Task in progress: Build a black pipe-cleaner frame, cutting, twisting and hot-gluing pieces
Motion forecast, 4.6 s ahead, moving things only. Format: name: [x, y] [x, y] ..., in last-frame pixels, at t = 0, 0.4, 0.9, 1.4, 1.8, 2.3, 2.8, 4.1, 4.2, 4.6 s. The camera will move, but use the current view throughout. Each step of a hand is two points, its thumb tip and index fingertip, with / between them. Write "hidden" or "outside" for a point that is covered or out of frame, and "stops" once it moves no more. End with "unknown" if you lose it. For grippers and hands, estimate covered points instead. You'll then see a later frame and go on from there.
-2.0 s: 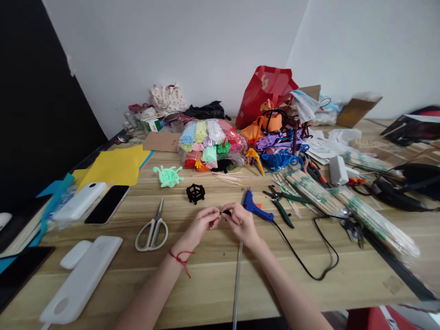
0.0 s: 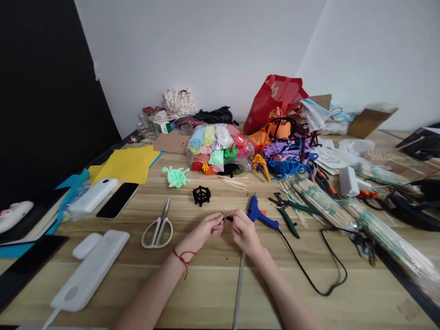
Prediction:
left hand: [225, 216]/[223, 224] [224, 221]/[225, 226] [225, 215]/[222, 225] [224, 220]/[224, 224] [221, 219]/[222, 223] [221, 219]/[222, 224] [224, 220]/[225, 223] [223, 213]/[220, 211] stops
right hand: [230, 225]/[237, 233] [227, 220]/[242, 220] [230, 221]/[240, 231] [230, 219]/[240, 227] [228, 217]/[232, 215] [228, 218]/[226, 218] [229, 220]/[222, 219] [226, 217]/[223, 223] [228, 214]/[225, 223] [231, 211]/[227, 220]

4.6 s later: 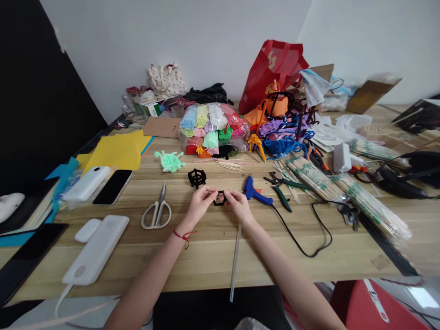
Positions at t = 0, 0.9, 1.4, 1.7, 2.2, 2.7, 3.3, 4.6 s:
left hand: [219, 193]/[217, 193] [219, 194]/[219, 194] [221, 195]/[221, 195] [220, 195]/[221, 195] [214, 192]/[220, 195] [221, 197]/[219, 196] [218, 195]/[219, 198] [219, 195]/[216, 203]
right hand: [226, 191]/[223, 199] [223, 200]/[221, 202] [223, 201]/[220, 203] [222, 205]/[221, 205] [222, 202]/[219, 203] stops

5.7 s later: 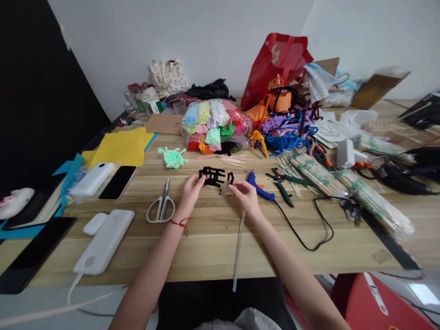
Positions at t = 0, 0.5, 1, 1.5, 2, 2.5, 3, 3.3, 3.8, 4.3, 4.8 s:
black pipe-cleaner cage frame: [212, 177] [219, 177] [219, 183] [219, 182] [218, 186] [218, 186] [217, 183] stops
left hand: [205, 177]/[206, 178] [215, 186]/[215, 178] [217, 188]/[221, 184] [213, 182]/[219, 180] [214, 183]/[218, 183] [214, 184]/[220, 183] [213, 183]/[220, 181] [214, 182]/[221, 180] [212, 184]/[221, 181] [214, 186]/[221, 183] [217, 192]/[222, 184]
right hand: [230, 187]/[231, 185] [233, 189]/[229, 186] [227, 198]/[222, 194] [232, 193]/[227, 190] [231, 199]/[224, 196] [231, 199]/[224, 196] [230, 194]/[223, 192] [230, 193]/[224, 189] [230, 192]/[224, 189] [230, 192]/[225, 189] [229, 192]/[226, 181]

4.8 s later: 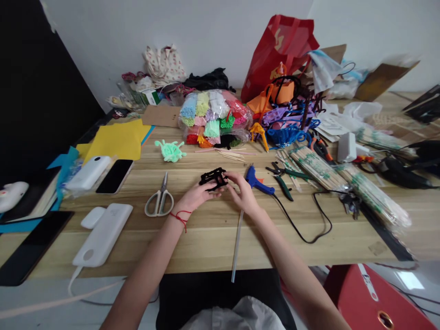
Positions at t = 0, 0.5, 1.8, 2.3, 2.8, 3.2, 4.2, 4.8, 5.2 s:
blue hot glue gun: [254, 182] [254, 182] [254, 182] [254, 182] [254, 182] [248, 178] [240, 178] stops
left hand: [216, 186]/[221, 178] [218, 187]/[223, 178] [220, 187]/[224, 179] [218, 189]/[224, 183] [218, 187]/[222, 180] [211, 177]/[217, 175] [208, 173]/[215, 171] stops
right hand: [228, 187]/[225, 175] [229, 189]/[223, 177] [227, 185]/[226, 183] [225, 189]/[224, 188] [239, 181]/[235, 174] [255, 189]/[247, 171] [238, 180]/[237, 173] [234, 180]/[231, 176] [234, 180]/[231, 176]

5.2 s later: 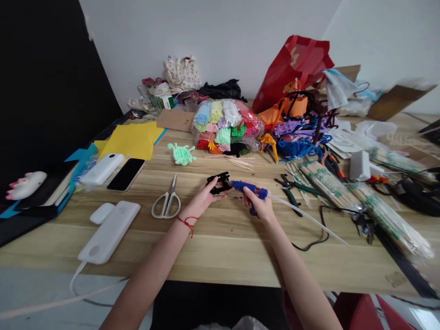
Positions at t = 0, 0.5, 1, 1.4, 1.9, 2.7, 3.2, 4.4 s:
black pipe-cleaner cage frame: [219, 183] [219, 183] [219, 182] [218, 182] [225, 188] [226, 191] stops
left hand: [218, 179]/[226, 178] [219, 179]/[227, 179] [218, 179]/[226, 178] [217, 179]/[225, 177] [228, 188]/[232, 186] [232, 197]/[232, 189] stops
right hand: [245, 188]/[241, 184] [245, 188]/[242, 185] [243, 190]/[243, 184] [251, 194]/[252, 175] [243, 191]/[240, 186] [240, 193]/[240, 193] [239, 193]/[239, 192] [238, 195]/[243, 192]

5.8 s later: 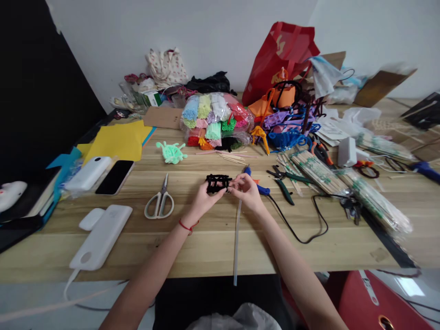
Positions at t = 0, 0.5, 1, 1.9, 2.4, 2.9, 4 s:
right hand: [229, 190]/[237, 183] [229, 191]/[236, 184] [229, 192]/[236, 183] [226, 191]/[227, 186] [233, 185]/[230, 184] [251, 173]/[245, 178] [230, 189]/[230, 180]

